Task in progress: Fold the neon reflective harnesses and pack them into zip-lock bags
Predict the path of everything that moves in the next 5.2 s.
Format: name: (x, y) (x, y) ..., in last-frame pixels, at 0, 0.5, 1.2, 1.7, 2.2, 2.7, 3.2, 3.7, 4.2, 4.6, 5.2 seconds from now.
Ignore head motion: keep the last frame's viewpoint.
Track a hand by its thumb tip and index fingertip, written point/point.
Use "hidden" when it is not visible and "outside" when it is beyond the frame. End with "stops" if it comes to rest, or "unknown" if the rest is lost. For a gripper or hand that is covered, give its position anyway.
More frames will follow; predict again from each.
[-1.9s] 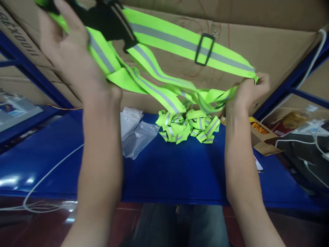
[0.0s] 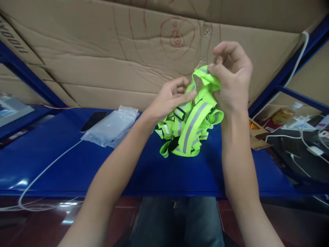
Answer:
neon green reflective harness: (194, 115) (174, 139) (167, 140) (186, 119) (174, 136) (186, 128) (179, 153) (186, 138) (185, 121) (187, 113) (199, 98)
left hand: (197, 86)/(189, 90) (169, 98)/(172, 101) (150, 83)/(150, 101) (151, 95)/(151, 102) (159, 89)/(154, 108) (169, 111)/(164, 108) (158, 152)/(153, 160) (175, 148)/(168, 131) (178, 106)/(177, 98) (191, 101)/(196, 81) (181, 74)/(179, 71)
right hand: (198, 62)/(205, 60) (177, 138)/(180, 125) (180, 146)/(181, 138) (215, 115)/(215, 121) (181, 155)/(180, 135) (214, 116)/(210, 104) (179, 152)/(187, 145) (181, 123)/(182, 128) (187, 102)/(185, 107) (211, 77)/(210, 74) (223, 54)/(233, 65)

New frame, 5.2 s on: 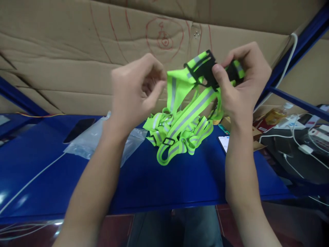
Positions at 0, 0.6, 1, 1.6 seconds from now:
neon green reflective harness: (189, 106) (194, 99) (201, 77) (175, 126)
left hand: (168, 82)/(166, 78) (154, 73)/(155, 70) (141, 106)/(131, 58) (175, 99)/(163, 102)
right hand: (213, 60)/(224, 71) (226, 45)/(233, 63) (274, 29)/(256, 43) (175, 93)/(186, 91)

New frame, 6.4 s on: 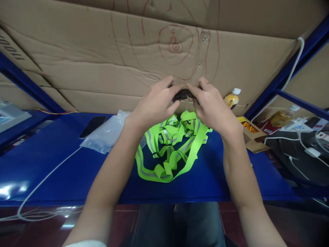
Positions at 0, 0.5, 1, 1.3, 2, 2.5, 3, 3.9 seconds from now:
neon green reflective harness: (170, 151) (171, 150) (168, 158) (172, 157) (173, 127) (183, 114) (184, 115) (175, 118)
left hand: (176, 100)/(187, 91) (179, 109)/(187, 97) (185, 138)/(191, 116) (180, 138)/(181, 128) (180, 100)/(183, 94) (181, 62)/(187, 88) (190, 99)/(184, 86) (181, 105)/(177, 102)
right hand: (196, 98)/(182, 93) (194, 109)/(180, 100) (186, 139)/(188, 136) (193, 134)/(185, 131) (185, 101)/(186, 86) (202, 86)/(192, 80) (190, 98)/(186, 85) (180, 116)/(170, 98)

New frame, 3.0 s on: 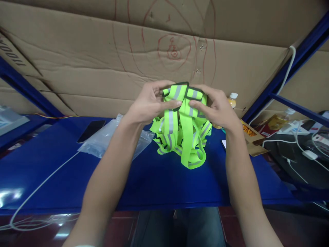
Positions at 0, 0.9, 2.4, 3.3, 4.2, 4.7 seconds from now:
neon green reflective harness: (182, 120) (174, 122) (185, 121) (175, 115) (182, 116) (182, 109)
left hand: (188, 105)/(183, 92) (179, 110)/(176, 107) (189, 123)/(185, 117) (177, 104)/(175, 102) (190, 113)/(182, 105) (172, 87)/(180, 96)
right hand: (189, 104)/(185, 91) (178, 121)/(169, 103) (184, 119)/(189, 112) (175, 116)/(171, 97) (184, 116)/(176, 104) (180, 110)/(180, 99)

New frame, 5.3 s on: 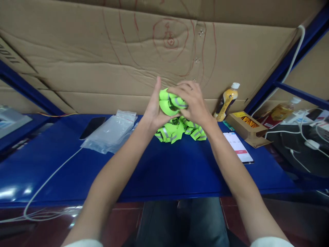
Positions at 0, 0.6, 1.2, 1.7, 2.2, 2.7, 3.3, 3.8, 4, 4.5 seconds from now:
neon green reflective harness: (172, 103) (175, 101) (180, 97) (174, 101) (166, 103) (182, 128) (181, 134) (187, 130) (187, 130) (187, 134)
clear zip-lock bag: (137, 128) (137, 128) (137, 128) (137, 128) (137, 128) (137, 128) (137, 128) (134, 140) (133, 143) (148, 137)
left hand: (167, 76)/(181, 90) (180, 107)/(181, 93) (183, 93)/(174, 87) unknown
right hand: (174, 106)/(166, 91) (177, 94)/(178, 84) (178, 89)/(183, 92) (173, 102)/(172, 93) (165, 99)/(160, 98) (179, 134)/(182, 121) (179, 136)/(181, 126) (184, 131)/(186, 122) (185, 130)/(187, 122) (186, 135)/(186, 126)

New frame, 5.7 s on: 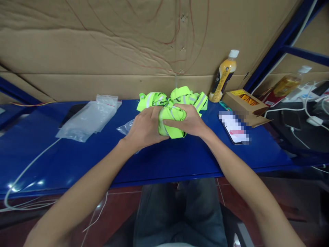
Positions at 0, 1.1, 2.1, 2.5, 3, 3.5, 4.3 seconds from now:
neon green reflective harness: (173, 121) (161, 115) (147, 122) (151, 115) (157, 120) (160, 126) (158, 125)
clear zip-lock bag: (141, 126) (132, 123) (140, 124) (144, 116) (156, 116) (160, 122) (158, 122)
left hand: (167, 132)/(163, 110) (159, 125)/(155, 105) (166, 130)/(167, 106) (167, 123)/(146, 81) unknown
right hand: (163, 123)/(176, 119) (160, 129)/(167, 121) (162, 129)/(159, 129) (152, 127)/(151, 116) (168, 100)/(171, 106) (162, 109)/(170, 119) (164, 104)/(170, 112)

